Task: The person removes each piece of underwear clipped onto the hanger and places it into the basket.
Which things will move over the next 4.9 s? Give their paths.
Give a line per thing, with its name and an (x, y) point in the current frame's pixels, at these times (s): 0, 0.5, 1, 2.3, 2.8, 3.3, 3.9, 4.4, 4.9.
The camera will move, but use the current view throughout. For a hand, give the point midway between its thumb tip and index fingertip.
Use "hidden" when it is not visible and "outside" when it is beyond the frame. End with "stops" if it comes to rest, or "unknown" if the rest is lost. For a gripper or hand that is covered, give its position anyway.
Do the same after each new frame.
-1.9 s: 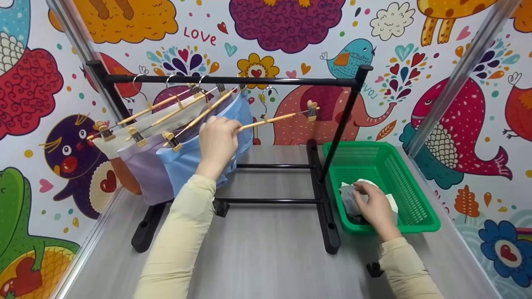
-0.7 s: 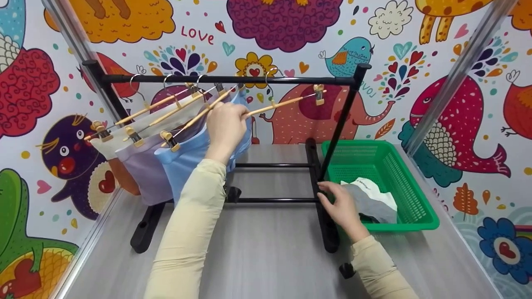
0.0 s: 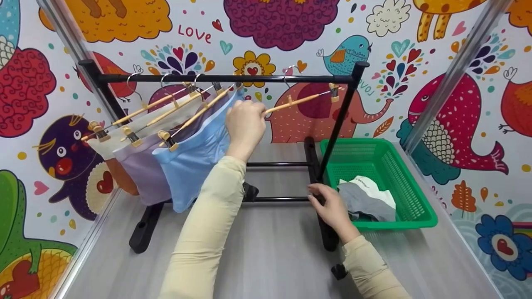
left hand: (265, 115) (269, 119) (264, 124) (263, 129) (249, 135) (226, 133) (197, 129) (185, 131) (180, 134)
right hand: (308, 195) (306, 193) (300, 190) (293, 185) (291, 187) (285, 187) (276, 188) (265, 192) (260, 196)

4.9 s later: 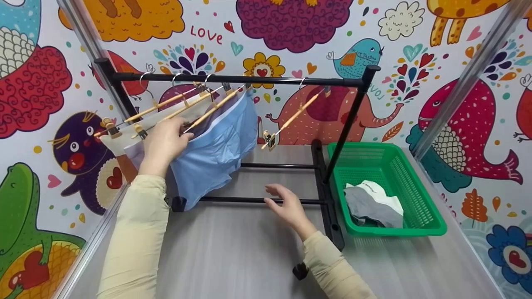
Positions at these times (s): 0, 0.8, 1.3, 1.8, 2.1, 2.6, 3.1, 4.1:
wooden clip hanger: (214, 109) (213, 110) (213, 109) (214, 110) (213, 102) (212, 115) (228, 150) (254, 175)
light blue underwear: (212, 154) (212, 155) (213, 155) (215, 155) (213, 148) (212, 158) (219, 184) (237, 201)
left hand: (189, 133) (189, 134) (186, 131) (185, 128) (181, 124) (177, 134) (191, 162) (220, 182)
right hand: (265, 197) (260, 180) (256, 170) (251, 163) (248, 161) (246, 153) (251, 156) (272, 175)

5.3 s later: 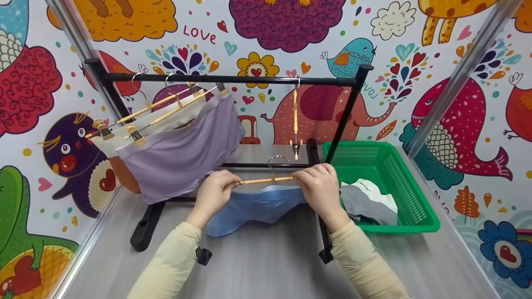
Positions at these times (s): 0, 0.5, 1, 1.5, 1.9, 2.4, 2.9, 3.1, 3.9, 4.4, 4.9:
wooden clip hanger: (273, 179) (273, 184) (276, 185) (274, 185) (273, 187) (273, 189) stops
right hand: (292, 180) (292, 185) (299, 183) (316, 180) (318, 186) (318, 188) (318, 189) (318, 188) (313, 183) (297, 191) (295, 192)

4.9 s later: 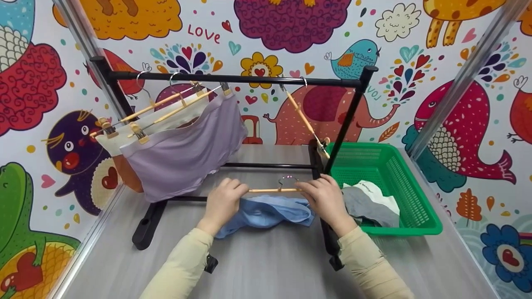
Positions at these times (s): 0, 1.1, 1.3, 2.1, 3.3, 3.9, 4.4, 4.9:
left hand: (245, 194) (240, 191) (238, 193) (240, 195) (242, 190) (243, 190) (255, 191) (260, 194)

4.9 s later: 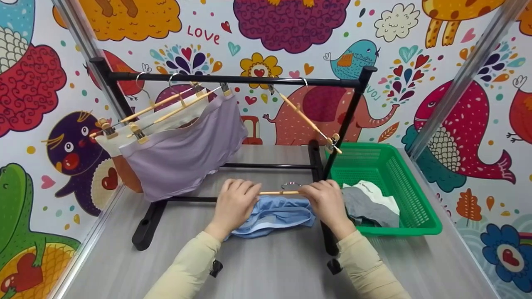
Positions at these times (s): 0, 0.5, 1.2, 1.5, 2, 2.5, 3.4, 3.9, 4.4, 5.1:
wooden clip hanger: (282, 193) (281, 193) (280, 193) (280, 192) (276, 190) (274, 185) (271, 185) stops
left hand: (260, 195) (257, 197) (254, 197) (253, 196) (249, 195) stops
right hand: (300, 195) (300, 196) (298, 195) (299, 195) (296, 195) (288, 204) (274, 221) (271, 226) (271, 229) (277, 227)

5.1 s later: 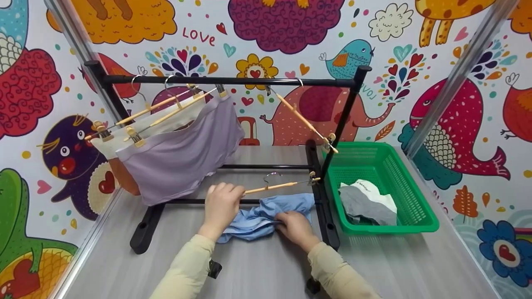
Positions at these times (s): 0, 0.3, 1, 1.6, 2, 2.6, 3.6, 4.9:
wooden clip hanger: (267, 188) (266, 187) (262, 186) (257, 185) (255, 186) (250, 188) (241, 185) (239, 187)
light blue underwear: (265, 217) (266, 217) (262, 221) (288, 212) (310, 199) (347, 174) (377, 182) (375, 196)
left hand: (244, 195) (243, 195) (239, 196) (234, 195) (232, 196) (227, 199) (219, 197) (217, 199)
right hand: (276, 227) (279, 223) (286, 214) (307, 193) (325, 180) (370, 159) (401, 164) (391, 181)

